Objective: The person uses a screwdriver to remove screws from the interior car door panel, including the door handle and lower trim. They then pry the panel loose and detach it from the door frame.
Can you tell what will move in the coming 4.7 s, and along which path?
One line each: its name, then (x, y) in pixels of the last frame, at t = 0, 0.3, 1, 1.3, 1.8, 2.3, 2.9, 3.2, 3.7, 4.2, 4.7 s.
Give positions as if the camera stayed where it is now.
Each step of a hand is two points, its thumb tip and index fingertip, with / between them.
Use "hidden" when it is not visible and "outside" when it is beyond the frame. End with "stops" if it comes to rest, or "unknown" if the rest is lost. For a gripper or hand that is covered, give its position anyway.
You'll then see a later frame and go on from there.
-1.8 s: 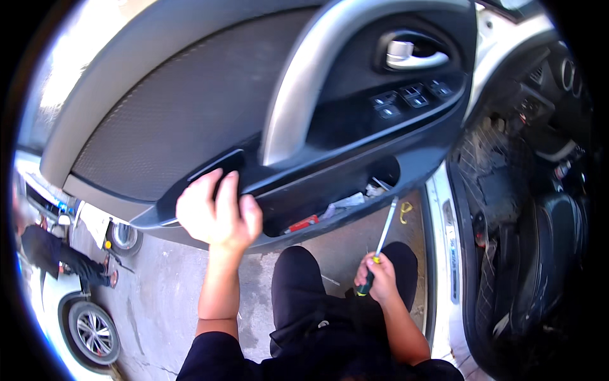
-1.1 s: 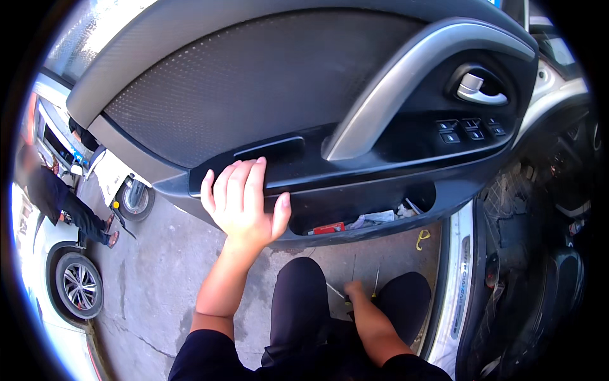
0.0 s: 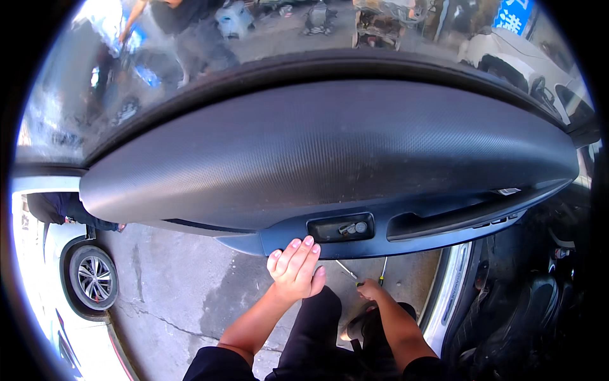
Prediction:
green and yellow screwdriver: (360, 284) (379, 312) (395, 281) (412, 275) (405, 285) (397, 272) (409, 271) (395, 274) (400, 273) (418, 274) (408, 269)
left hand: (319, 267)/(315, 247) (323, 282)/(319, 259) (320, 268)/(328, 259) (323, 269)/(329, 259) (324, 269)/(329, 259) (324, 270)/(329, 260) (322, 267)/(328, 256) (323, 265)/(326, 256) (322, 263)/(327, 252) (319, 264)/(339, 241) (317, 263)/(335, 239)
right hand: (358, 291)/(358, 290) (386, 318)/(390, 309) (408, 275)/(427, 266) (414, 268)/(439, 260) (406, 280)/(437, 272) (400, 268)/(427, 260) (406, 266)/(435, 259) (398, 272)/(427, 265) (420, 264)/(441, 261) (441, 266)/(459, 264) (427, 264)/(443, 261)

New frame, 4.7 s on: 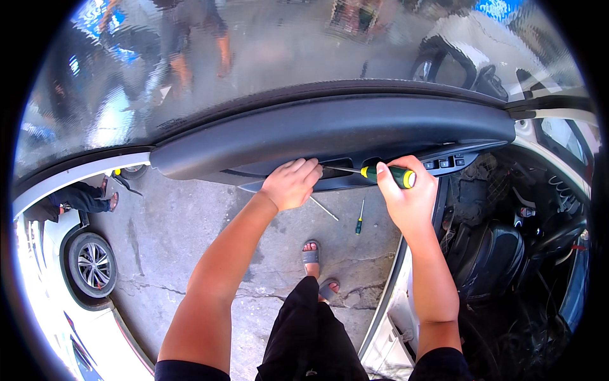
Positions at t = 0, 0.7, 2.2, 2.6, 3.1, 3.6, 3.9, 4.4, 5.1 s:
green and yellow screwdriver: (366, 172) (378, 175) (373, 187) (420, 216) (423, 235) (370, 191) (370, 191) (414, 231) (381, 204)
left hand: (307, 188)/(319, 168) (306, 185)/(319, 164) (312, 178)/(309, 161) (310, 188)/(307, 186) (323, 194)/(321, 200) (310, 184)/(306, 181) (310, 178)/(306, 174) (307, 169)/(304, 166) (306, 166)/(302, 162)
right hand: (377, 168)/(389, 169) (394, 165)/(402, 169) (402, 181)/(401, 184) (457, 216)/(443, 220) (453, 238)/(444, 241) (379, 190)/(388, 191) (384, 193)/(391, 191) (448, 231)/(439, 233) (401, 208)/(395, 212)

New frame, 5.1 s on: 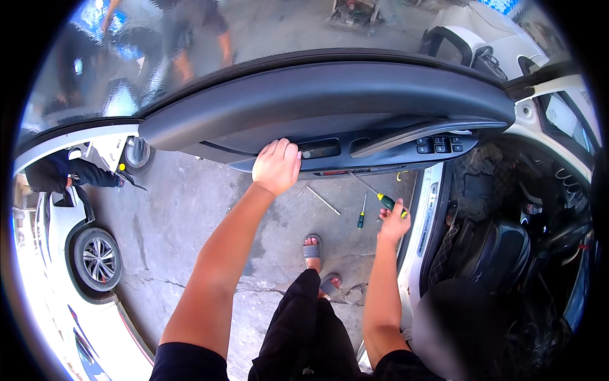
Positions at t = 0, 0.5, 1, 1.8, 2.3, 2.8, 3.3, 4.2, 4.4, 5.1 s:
green and yellow screwdriver: (380, 196) (352, 160) (367, 171) (373, 185) (383, 203) (346, 154) (343, 154) (341, 153) (353, 148) (359, 145)
left hand: (298, 155)/(294, 151) (298, 148)/(294, 145) (298, 149)/(295, 147) (297, 147)/(292, 147) (296, 149)/(292, 147) (297, 150)/(293, 148) (297, 150)/(294, 147) (297, 150)/(294, 148) (305, 149)/(300, 146) (307, 148)/(302, 139)
right hand: (400, 200)/(394, 205) (369, 157)/(374, 161) (394, 173)/(396, 174) (397, 183)/(392, 190) (413, 207)/(406, 209) (363, 149)/(369, 152) (360, 148)/(367, 152) (359, 147)/(368, 149) (367, 134)/(376, 140) (375, 132)/(381, 137)

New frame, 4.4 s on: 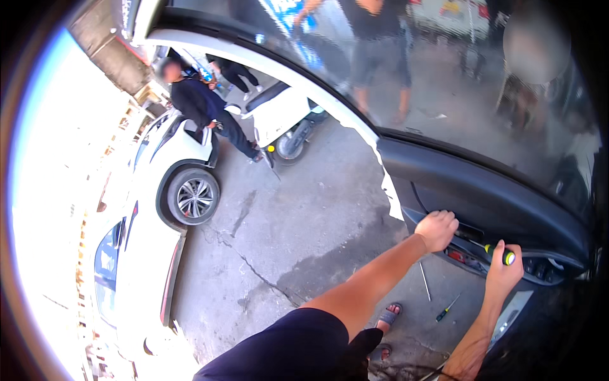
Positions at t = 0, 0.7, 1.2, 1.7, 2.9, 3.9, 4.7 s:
green and yellow screwdriver: (488, 249) (494, 249) (490, 249) (493, 259) (470, 280) (472, 242) (472, 295)
right hand: (501, 242)/(504, 249) (507, 243)/(508, 249) (498, 241)/(502, 246) (505, 265)/(508, 268) (477, 284)/(477, 289) (478, 240)/(487, 245) (483, 301)/(489, 304)

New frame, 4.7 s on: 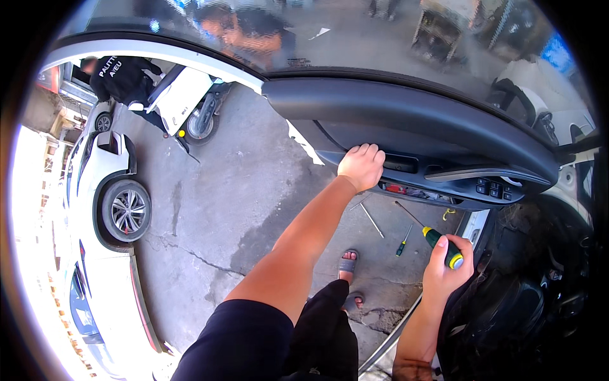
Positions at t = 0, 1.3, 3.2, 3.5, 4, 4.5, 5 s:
green and yellow screwdriver: (426, 231) (438, 183) (446, 224) (426, 211) (441, 210) (425, 170) (427, 166)
right hand: (441, 236)/(449, 238) (451, 180)/(458, 181) (474, 222)/(469, 228) (443, 216)/(435, 220) (458, 216)/(459, 219) (430, 161)/(440, 167) (434, 154)/(443, 161)

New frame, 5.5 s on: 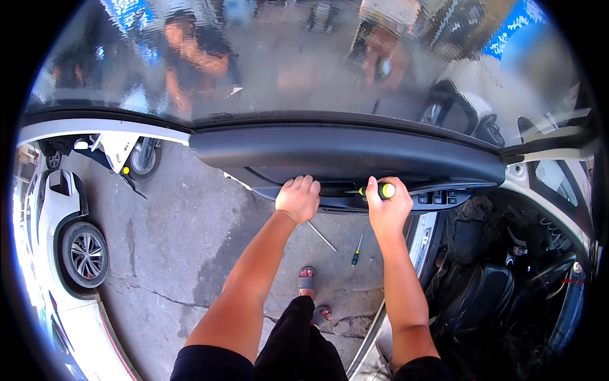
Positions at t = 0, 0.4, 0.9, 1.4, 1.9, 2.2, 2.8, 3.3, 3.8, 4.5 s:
green and yellow screwdriver: (364, 191) (365, 191) (366, 195) (360, 192) (360, 189) (360, 187) (359, 184) (382, 188) hidden hidden
left hand: (315, 195)/(313, 189) (316, 195)/(313, 189) (316, 195)/(314, 189) (316, 195)/(314, 189) (315, 198)/(315, 190) (295, 155)/(318, 132) (311, 175)/(344, 155) (344, 186)/(361, 169) (350, 185)/(364, 165) (358, 186)/(363, 166)
right hand: (370, 180)/(380, 185) (374, 179)/(382, 184) (375, 185)/(384, 189) (363, 184)/(379, 182) (341, 182)/(347, 177) (343, 176)/(343, 170) (362, 180)/(361, 186) (380, 181)/(384, 183) (380, 198)/(382, 189) (380, 193)/(385, 183)

